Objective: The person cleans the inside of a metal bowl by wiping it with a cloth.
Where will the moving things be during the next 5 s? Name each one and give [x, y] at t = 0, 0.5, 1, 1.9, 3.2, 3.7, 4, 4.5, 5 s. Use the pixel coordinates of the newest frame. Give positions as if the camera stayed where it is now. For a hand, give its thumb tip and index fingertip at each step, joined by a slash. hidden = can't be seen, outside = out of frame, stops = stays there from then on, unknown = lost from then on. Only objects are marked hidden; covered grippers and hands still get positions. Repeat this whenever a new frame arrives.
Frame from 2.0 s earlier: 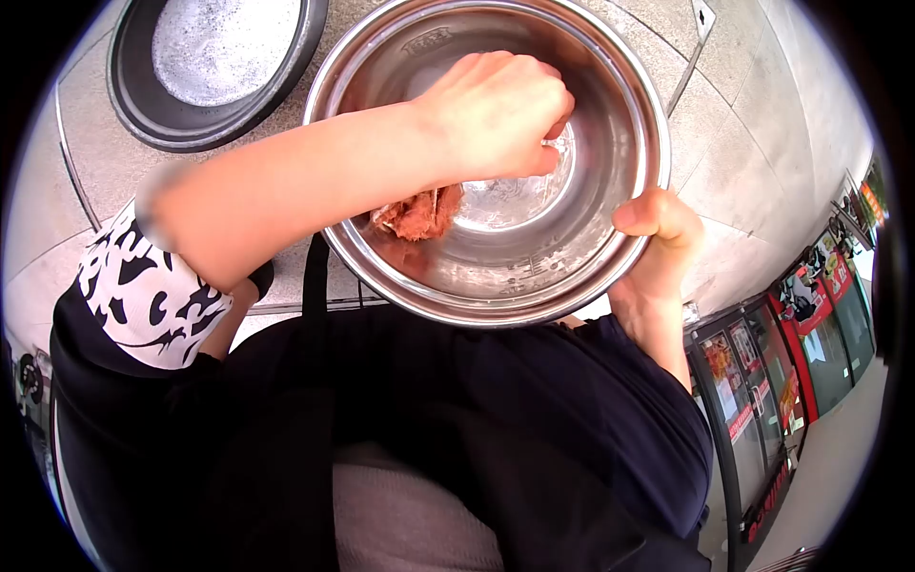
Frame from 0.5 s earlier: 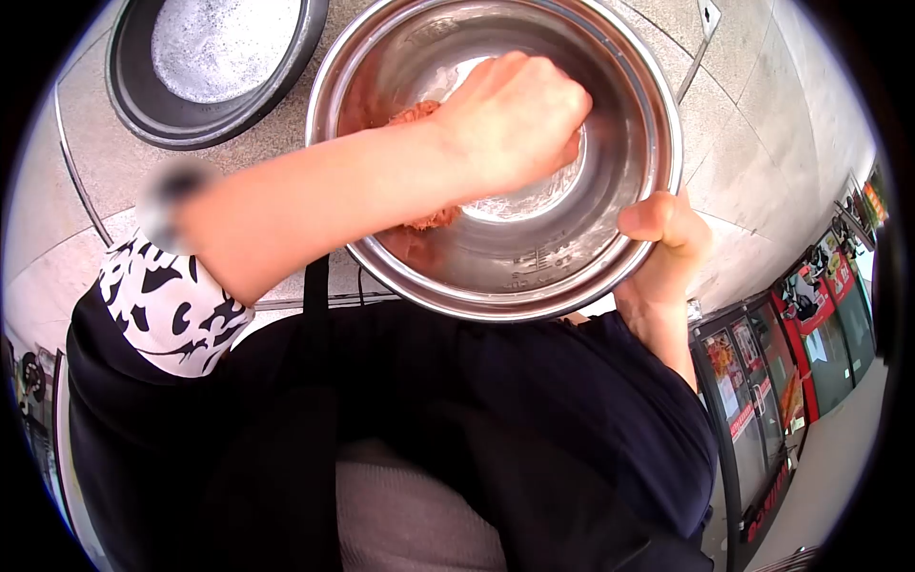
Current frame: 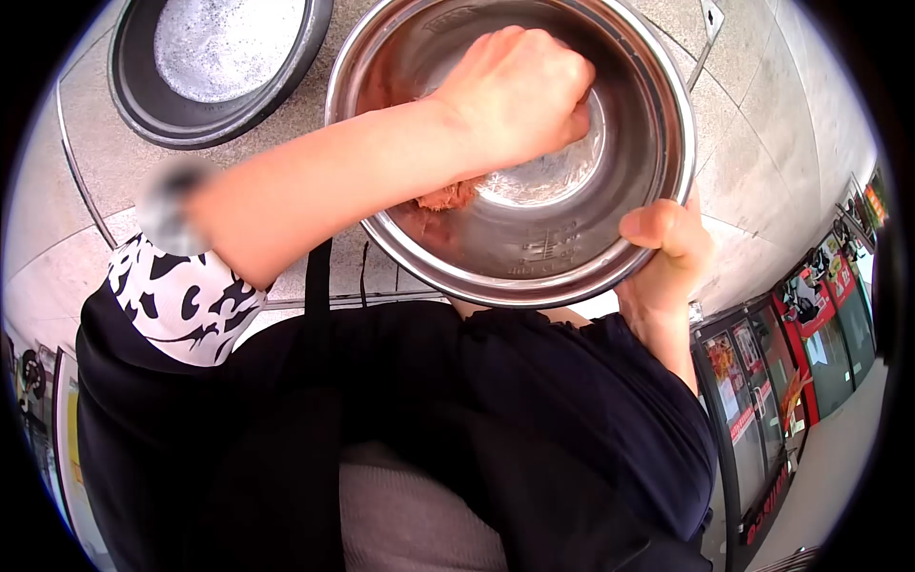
stainless steel bowl: [510, 137] [510, 134] [504, 136] [524, 134] [517, 87] [507, 97] [510, 110] [519, 112] [508, 102]
orange cloth: [443, 193] [426, 108] [427, 126] [444, 159] [438, 86] [425, 71] [431, 83] [447, 66] [444, 78]
left hand: [566, 118]/[558, 114] [562, 124]/[554, 115] [560, 142]/[550, 138] [561, 90]/[554, 109] [551, 219]/[556, 202] [605, 135]/[614, 130] [601, 151]/[601, 138] [611, 131]/[610, 123] [601, 116]/[589, 108]
right hand: [633, 218]/[621, 111] [633, 216]/[624, 112] [630, 214]/[622, 112] [652, 227]/[643, 117] [656, 208]/[618, 143] [656, 209]/[613, 115] [647, 222]/[610, 143] [642, 209]/[607, 140] [622, 197]/[597, 131]

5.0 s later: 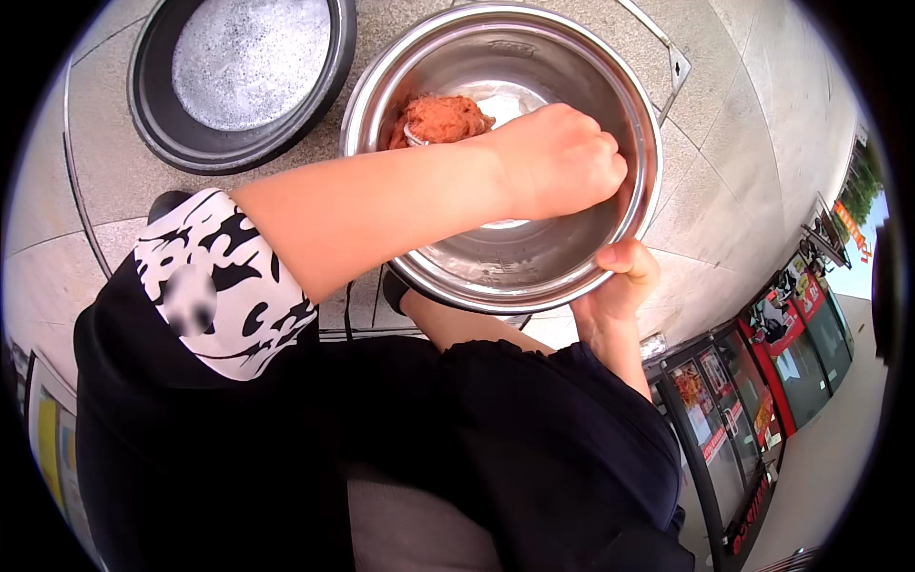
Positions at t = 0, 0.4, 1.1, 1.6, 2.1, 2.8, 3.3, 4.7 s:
stainless steel bowl: [502, 154] [561, 144] [647, 100] [632, 135] [625, 116] [618, 115] [596, 108] [561, 116]
orange cloth: [440, 124] [481, 82] [590, 31] [636, 88] [676, 89] [654, 75] [557, 50] [516, 54]
left hand: [593, 172]/[582, 164] [667, 132]/[659, 120] [765, 254]/[709, 210] [592, 285]/[607, 252] [556, 253]/[575, 222] [558, 171]/[548, 157] [604, 200]/[589, 199] [600, 188]/[608, 182]
right hand: [609, 252]/[586, 185] [646, 263]/[659, 162] [639, 270]/[701, 181] [722, 291]/[664, 232] [614, 218]/[606, 191] [612, 248]/[623, 206] [602, 254]/[606, 210] [591, 270]/[590, 204]

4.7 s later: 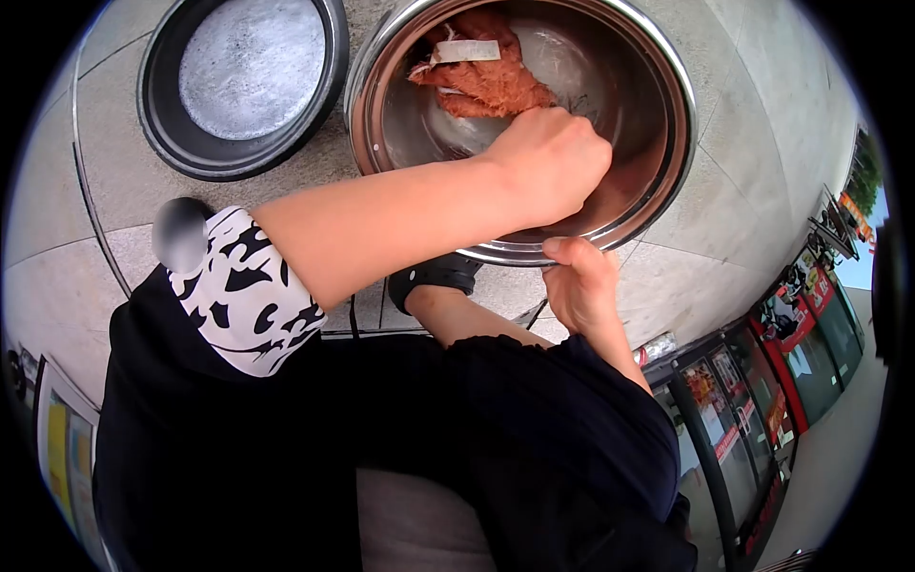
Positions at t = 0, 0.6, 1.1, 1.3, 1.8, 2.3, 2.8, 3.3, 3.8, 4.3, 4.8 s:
stainless steel bowl: [522, 120] [516, 121] [501, 128] [496, 130] [502, 131] [502, 124] [497, 124] [541, 89] [562, 113] [537, 118] [505, 114]
orange cloth: [480, 71] [468, 79] [453, 76] [446, 65] [450, 63] [446, 73] [437, 67] [534, 46] [604, 93] [580, 102] [551, 92]
left hand: [559, 178]/[568, 172] [561, 179]/[566, 170] [582, 149]/[599, 140] [586, 145]/[599, 137] [600, 138]/[605, 128] [595, 138]/[599, 133] [584, 115]/[580, 106] [605, 223]/[605, 187] [478, 216]/[505, 201] [435, 193]/[469, 173] [489, 172]/[475, 181]
right hand: [556, 249]/[555, 194] [554, 250]/[553, 197] [546, 234]/[534, 237] [543, 237]/[534, 234] [543, 234]/[535, 232] [538, 237]/[531, 234] [540, 245]/[528, 211] [513, 266]/[514, 217] [669, 248]/[631, 173] [564, 217]/[554, 202] [551, 209]/[548, 180]

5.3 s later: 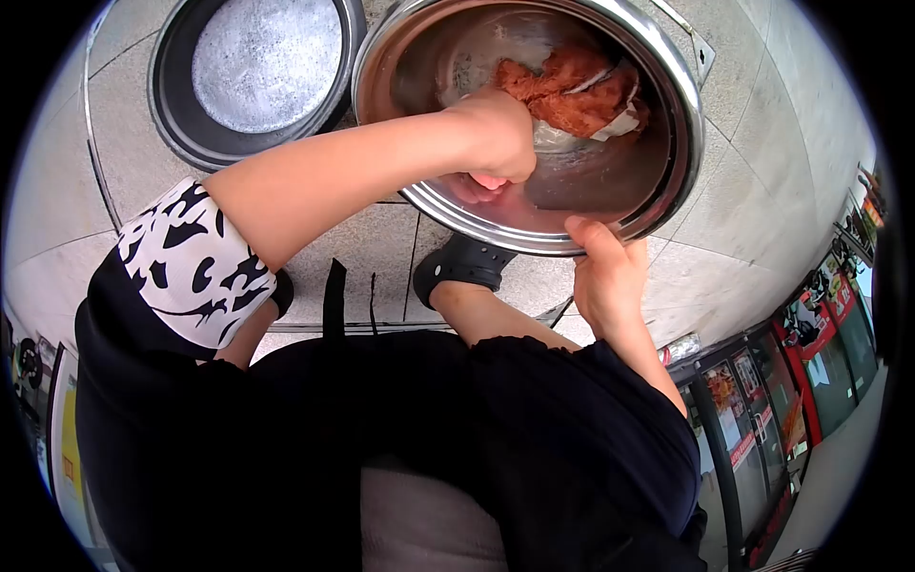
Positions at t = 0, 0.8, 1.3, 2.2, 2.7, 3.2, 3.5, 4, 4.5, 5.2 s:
stainless steel bowl: [528, 112] [529, 107] [519, 116] [523, 116] [516, 117] [503, 128] [493, 134] [539, 113] [575, 120] [569, 136]
orange cloth: [575, 92] [577, 86] [565, 89] [565, 90] [558, 90] [542, 87] [534, 80] [482, 88] [521, 82] [552, 66]
left hand: [535, 180]/[528, 184] [552, 180]/[544, 187] [528, 190]/[517, 191] [508, 171]/[511, 185] [548, 188]/[546, 180] [547, 189]/[544, 185] [566, 175]/[565, 166] [509, 192]/[500, 180] [488, 232]/[514, 205] [545, 207]/[548, 207]
right hand: [575, 226]/[577, 188] [574, 232]/[579, 187] [575, 229]/[582, 182] [575, 228]/[580, 187] [576, 227]/[574, 191] [567, 226]/[565, 205] [562, 231]/[562, 212] [588, 212]/[580, 187] [664, 205]/[638, 176] [619, 265]/[617, 208]

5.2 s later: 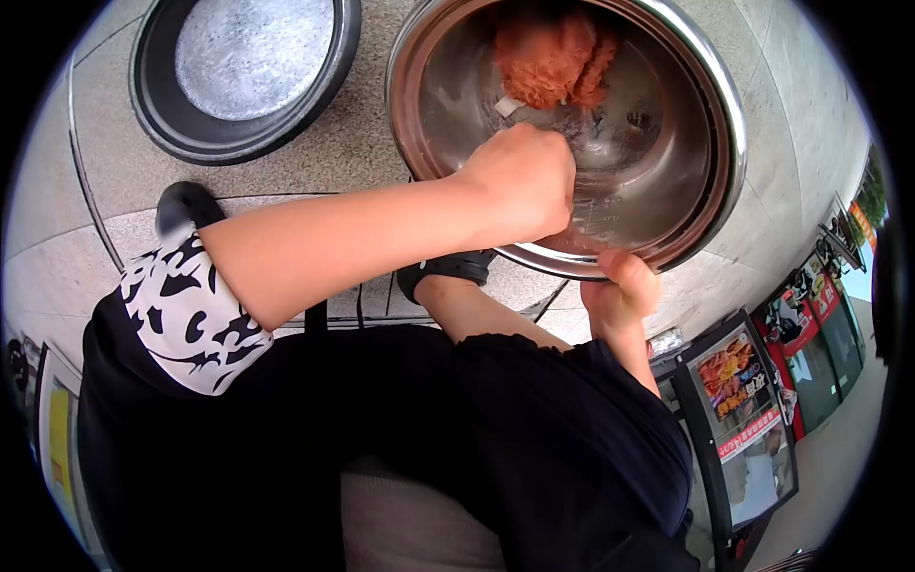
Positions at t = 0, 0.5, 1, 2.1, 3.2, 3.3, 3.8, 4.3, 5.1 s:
stainless steel bowl: [566, 129] [555, 127] [549, 129] [549, 134] [547, 131] [544, 130] [541, 134] [543, 134] [535, 132]
orange cloth: [552, 57] [526, 62] [503, 64] [482, 71] [476, 71] stops
left hand: [540, 201]/[542, 201] [524, 181]/[522, 176] [529, 190]/[533, 178] [555, 206]/[555, 201] [524, 186]/[516, 181] [539, 191]/[530, 185] [524, 191]/[525, 182] [516, 190]/[516, 178] [506, 184]/[506, 178]
right hand: [615, 262]/[613, 204] [609, 269]/[608, 194] [585, 266]/[601, 197] [600, 282]/[595, 206] [612, 273]/[612, 193] [605, 276]/[605, 195] [600, 271]/[604, 192] [598, 270]/[604, 190] [599, 260]/[611, 180]

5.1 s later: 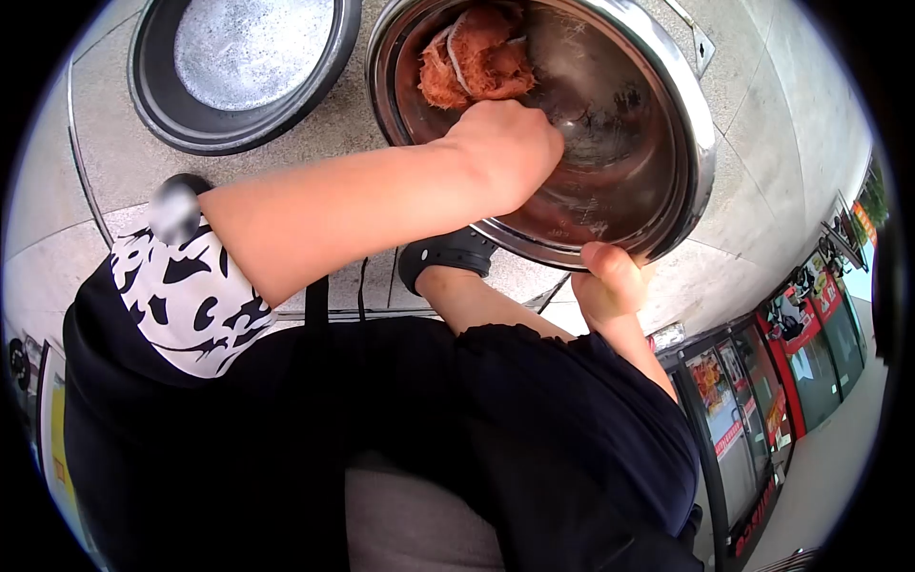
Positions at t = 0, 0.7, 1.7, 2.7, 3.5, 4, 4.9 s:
stainless steel bowl: [540, 120] [547, 118] [554, 118] stops
left hand: [510, 173]/[510, 167] [524, 175]/[522, 168] [567, 168]/[554, 173] [559, 162]/[542, 159] [564, 167]/[556, 172] [553, 178]/[546, 182] [553, 209]/[553, 205]
right hand: [606, 251]/[617, 170] [597, 252]/[621, 169] [608, 254]/[606, 176] [609, 259]/[634, 185] [615, 268]/[614, 187] [619, 267]/[618, 183] [637, 254]/[619, 183]

